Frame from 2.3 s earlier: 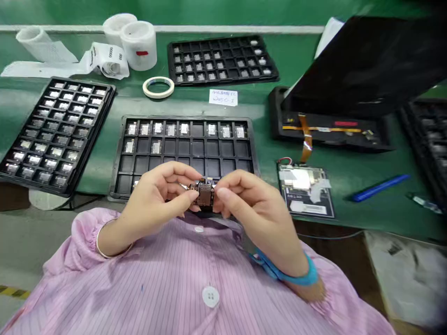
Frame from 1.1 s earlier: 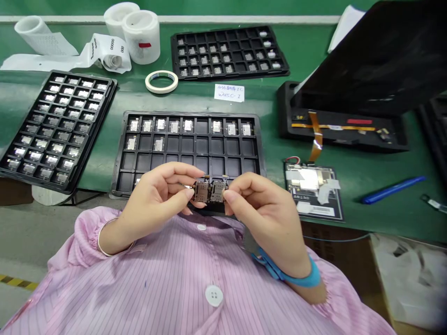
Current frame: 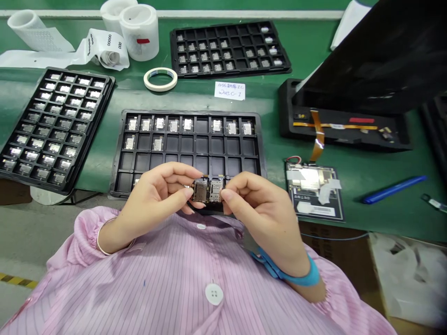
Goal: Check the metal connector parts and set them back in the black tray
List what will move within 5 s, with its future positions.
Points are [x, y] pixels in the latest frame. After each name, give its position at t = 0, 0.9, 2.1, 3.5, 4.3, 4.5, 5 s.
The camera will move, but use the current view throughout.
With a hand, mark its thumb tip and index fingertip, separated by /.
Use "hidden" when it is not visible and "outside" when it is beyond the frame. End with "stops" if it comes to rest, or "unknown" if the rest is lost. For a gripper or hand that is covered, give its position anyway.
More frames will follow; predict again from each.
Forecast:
small metal connector part: [200, 191] [200, 192] [121, 183] stops
small metal connector part: [217, 191] [216, 193] [249, 169] hidden [251, 168] stops
small metal connector part: [158, 143] [158, 143] [158, 143] [157, 145] [203, 188] [203, 190] [203, 193]
small metal connector part: [217, 125] [217, 125] [217, 125] hidden [214, 188] [213, 191] [223, 190]
left hand: [200, 189]/[201, 177] [198, 189]/[199, 179] [124, 177]/[124, 178] [161, 148]/[159, 145] [211, 191]/[199, 179] [209, 193]/[199, 180] [204, 189]/[198, 181]
right hand: [222, 189]/[228, 202] [233, 181]/[227, 201] [248, 166]/[261, 174] [234, 159]/[241, 159] [213, 197]/[223, 199] [222, 191]/[229, 199] [227, 190]/[238, 199]

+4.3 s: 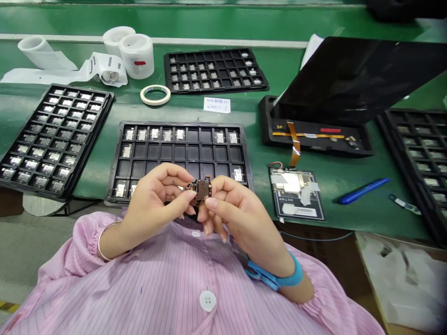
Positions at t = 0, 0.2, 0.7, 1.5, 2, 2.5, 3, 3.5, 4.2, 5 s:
small metal connector part: [192, 189] [192, 190] [192, 193] [193, 192] [193, 193] [192, 192] [192, 191] [190, 190] [190, 191] [146, 159]
small metal connector part: [203, 190] [202, 192] [211, 191] [208, 191] [206, 191] [205, 189] [203, 187] [199, 184] [199, 184] [220, 163]
left hand: [199, 191]/[189, 182] [198, 193]/[189, 182] [193, 190]/[189, 183] [194, 190]/[190, 182] [192, 191]/[190, 182] [190, 190]/[189, 182] [190, 189]/[189, 180] [190, 188]/[188, 180] [191, 188]/[188, 178] [147, 159]/[143, 152]
right hand: [201, 196]/[211, 199] [208, 191]/[215, 199] [213, 190]/[223, 198] [212, 189]/[221, 198] [212, 190]/[221, 198] [209, 192]/[220, 201] [209, 191]/[219, 199] [208, 189]/[217, 198] [208, 190]/[217, 197] [230, 170]/[236, 176]

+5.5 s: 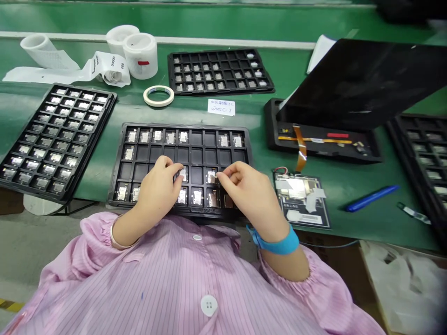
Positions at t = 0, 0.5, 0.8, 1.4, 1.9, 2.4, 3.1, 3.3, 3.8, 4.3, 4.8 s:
small metal connector part: [183, 137] [183, 137] [185, 135] [191, 145] [205, 200] [203, 201] stops
small metal connector part: [237, 140] [240, 140] [247, 136] [230, 180] [220, 208] [219, 210] [222, 206] [222, 206] [219, 205] stops
left hand: [178, 175]/[182, 168] [180, 140]/[178, 135] [184, 141]/[183, 134] [192, 146]/[195, 142] [215, 199]/[209, 184] [214, 202]/[209, 182] [205, 197]/[206, 189] stops
right hand: [221, 174]/[226, 179] [237, 142]/[239, 138] [244, 137]/[247, 131] [227, 172]/[226, 170] [221, 192]/[230, 181] [224, 198]/[225, 209] [228, 198]/[234, 215] stops

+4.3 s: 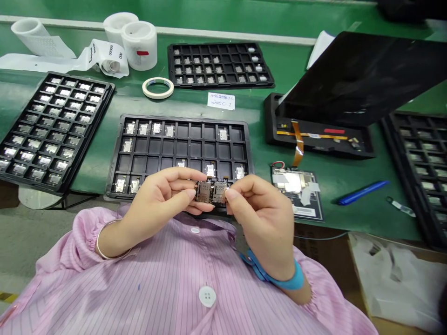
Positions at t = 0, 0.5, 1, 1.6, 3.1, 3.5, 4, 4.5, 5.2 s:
small metal connector part: [203, 192] [203, 191] [202, 191] [200, 190] [156, 156] [163, 166] stops
small metal connector part: [220, 193] [219, 192] [218, 192] [216, 191] [252, 162] [226, 170] stops
small metal connector part: [223, 134] [223, 134] [223, 134] [223, 134] [223, 134] [223, 134] [223, 134] [221, 131] [216, 172]
left hand: [204, 187]/[206, 179] [204, 188]/[206, 179] [203, 188]/[206, 178] [200, 186]/[203, 178] [157, 155]/[156, 147] [166, 164]/[164, 161] [165, 167]/[166, 165] [131, 142]/[127, 138] [132, 148]/[128, 143]
right hand: [227, 189]/[232, 204] [227, 188]/[230, 203] [226, 189]/[230, 206] [224, 188]/[227, 204] [257, 165]/[260, 176] [228, 170]/[235, 180] [232, 147]/[231, 145] [225, 134]/[227, 129] [213, 172]/[215, 173]

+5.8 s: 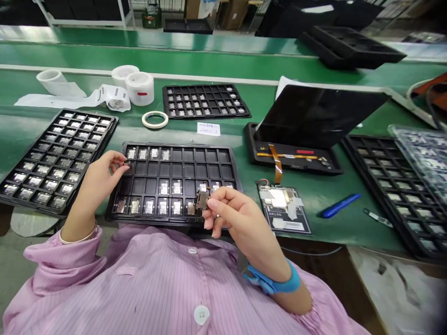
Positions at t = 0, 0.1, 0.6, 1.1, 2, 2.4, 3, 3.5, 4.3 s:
small metal connector part: [128, 165] [134, 167] [186, 207] [188, 207] [188, 207] [187, 207] [186, 207] [159, 179] [138, 185]
small metal connector part: [203, 200] [202, 202] [202, 208] [202, 210] [202, 207] [201, 208] [200, 207] [212, 183] [189, 187]
left hand: [129, 166]/[127, 162] [137, 168]/[133, 160] [188, 204]/[190, 197] [184, 203]/[190, 197] [185, 203]/[192, 196] [184, 203]/[189, 197] [182, 202]/[189, 195] [163, 177]/[162, 173] [137, 179]/[135, 177]
right hand: [204, 199]/[210, 206] [204, 201]/[212, 210] [204, 206]/[214, 217] [205, 207]/[213, 218] [204, 204]/[214, 215] [205, 205]/[213, 215] [201, 206]/[210, 216] [215, 184]/[220, 191] [193, 178]/[196, 183]

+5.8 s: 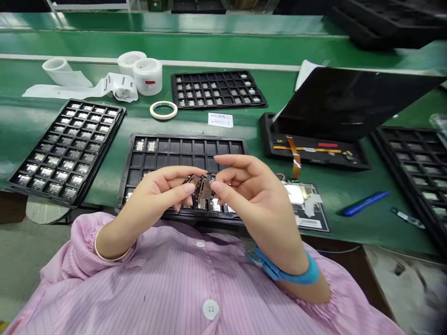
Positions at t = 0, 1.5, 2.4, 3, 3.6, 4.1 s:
small metal connector part: [191, 185] [195, 193] [195, 193] [170, 171] [134, 176] [134, 175]
small metal connector part: [206, 188] [211, 194] [210, 193] [200, 180] [161, 176] [159, 177]
left hand: [198, 184]/[204, 173] [196, 194]/[200, 182] [197, 194]/[202, 182] [170, 166]/[170, 167] [136, 171]/[133, 172] [138, 149]/[138, 144]
right hand: [211, 178]/[216, 159] [219, 186]/[222, 162] [218, 184]/[220, 164] [207, 173]/[207, 157] [166, 173]/[163, 165] [162, 159]/[159, 156]

